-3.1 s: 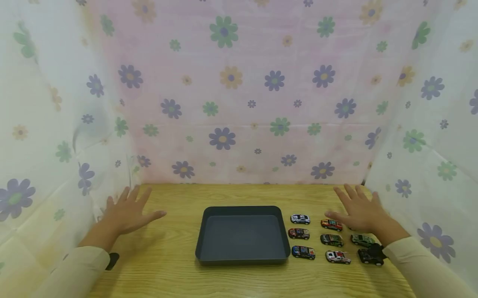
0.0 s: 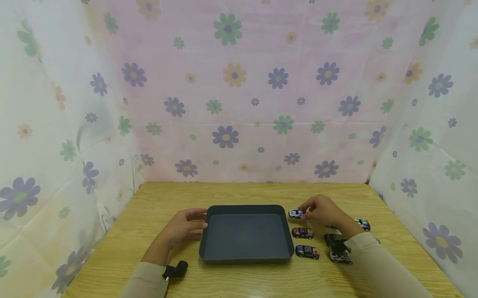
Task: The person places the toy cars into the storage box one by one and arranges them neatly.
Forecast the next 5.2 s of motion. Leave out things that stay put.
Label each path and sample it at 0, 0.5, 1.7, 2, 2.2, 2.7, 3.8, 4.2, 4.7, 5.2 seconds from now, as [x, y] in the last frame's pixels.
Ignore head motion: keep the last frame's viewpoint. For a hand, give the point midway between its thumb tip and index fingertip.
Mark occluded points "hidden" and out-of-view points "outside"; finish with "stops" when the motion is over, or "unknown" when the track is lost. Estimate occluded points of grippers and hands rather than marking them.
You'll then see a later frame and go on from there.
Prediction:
white and blue toy car: [298, 214] [291, 210] [257, 214] [251, 217] [248, 219] [238, 220] [224, 220] stops
right hand: [294, 213] [287, 210] [254, 214] [248, 217] [244, 218] [234, 220] [220, 221] [221, 219] [235, 209] [262, 206]

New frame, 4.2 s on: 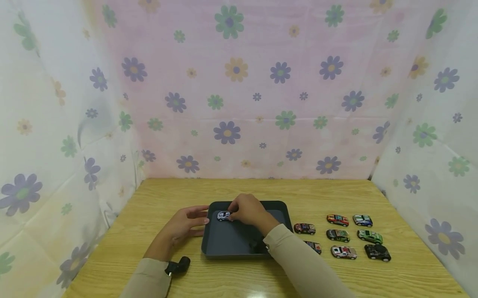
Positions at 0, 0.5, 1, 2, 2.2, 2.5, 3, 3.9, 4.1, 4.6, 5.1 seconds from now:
red and black toy car: [305, 228] [305, 228] [305, 228] [305, 228] [305, 228] [304, 229] [304, 228] [303, 223] [300, 222] [299, 214] [281, 210]
right hand: [223, 216] [238, 206] [264, 202] [294, 214] [295, 220] [295, 223] [296, 227] [295, 223] [293, 221] [292, 213] [274, 210]

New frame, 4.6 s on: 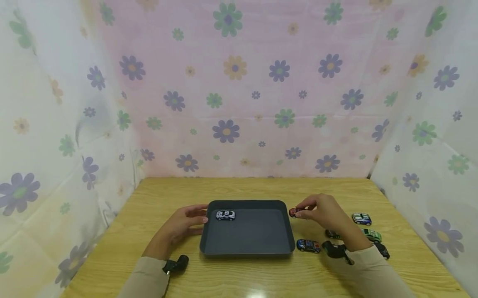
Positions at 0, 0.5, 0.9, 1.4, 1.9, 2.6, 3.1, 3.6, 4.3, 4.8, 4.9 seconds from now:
red and black toy car: [298, 213] [281, 209] [267, 210] [252, 214] [241, 217] [233, 223] [227, 225] [224, 228] stops
right hand: [291, 212] [273, 209] [259, 210] [244, 213] [234, 217] [225, 222] [220, 224] [216, 227] [215, 228] [218, 219] [219, 218]

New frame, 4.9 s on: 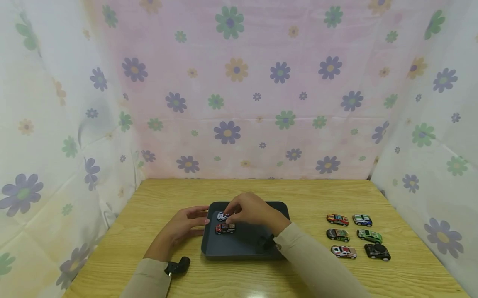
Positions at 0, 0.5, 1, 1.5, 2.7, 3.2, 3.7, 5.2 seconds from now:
right hand: [220, 219] [228, 215] [246, 213] [273, 216] [303, 234] [303, 241] [304, 246] [303, 241]

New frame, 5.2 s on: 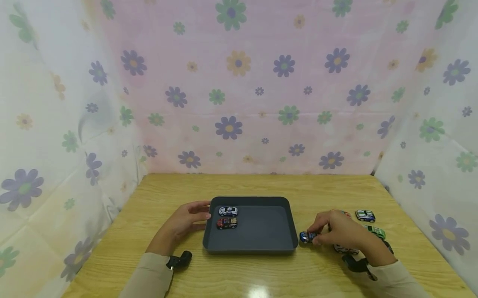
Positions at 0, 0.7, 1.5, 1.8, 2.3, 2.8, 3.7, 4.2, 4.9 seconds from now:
blue and black toy car: [310, 238] [300, 228] [280, 225] [273, 226] [259, 229] [248, 230] [234, 237] [230, 239] [225, 240]
right hand: [305, 237] [294, 228] [274, 225] [267, 227] [254, 229] [243, 231] [228, 236] [225, 238] [222, 238]

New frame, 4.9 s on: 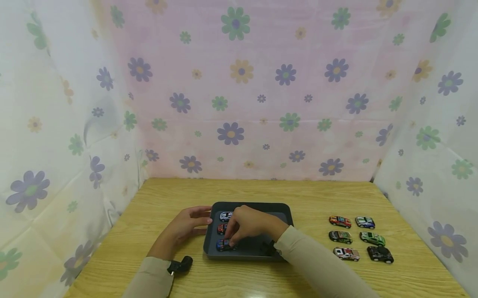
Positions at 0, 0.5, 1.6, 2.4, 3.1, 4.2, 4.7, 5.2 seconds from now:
right hand: [223, 243] [223, 241] [257, 223] [306, 214] [328, 212] [335, 221] [335, 219] [328, 216]

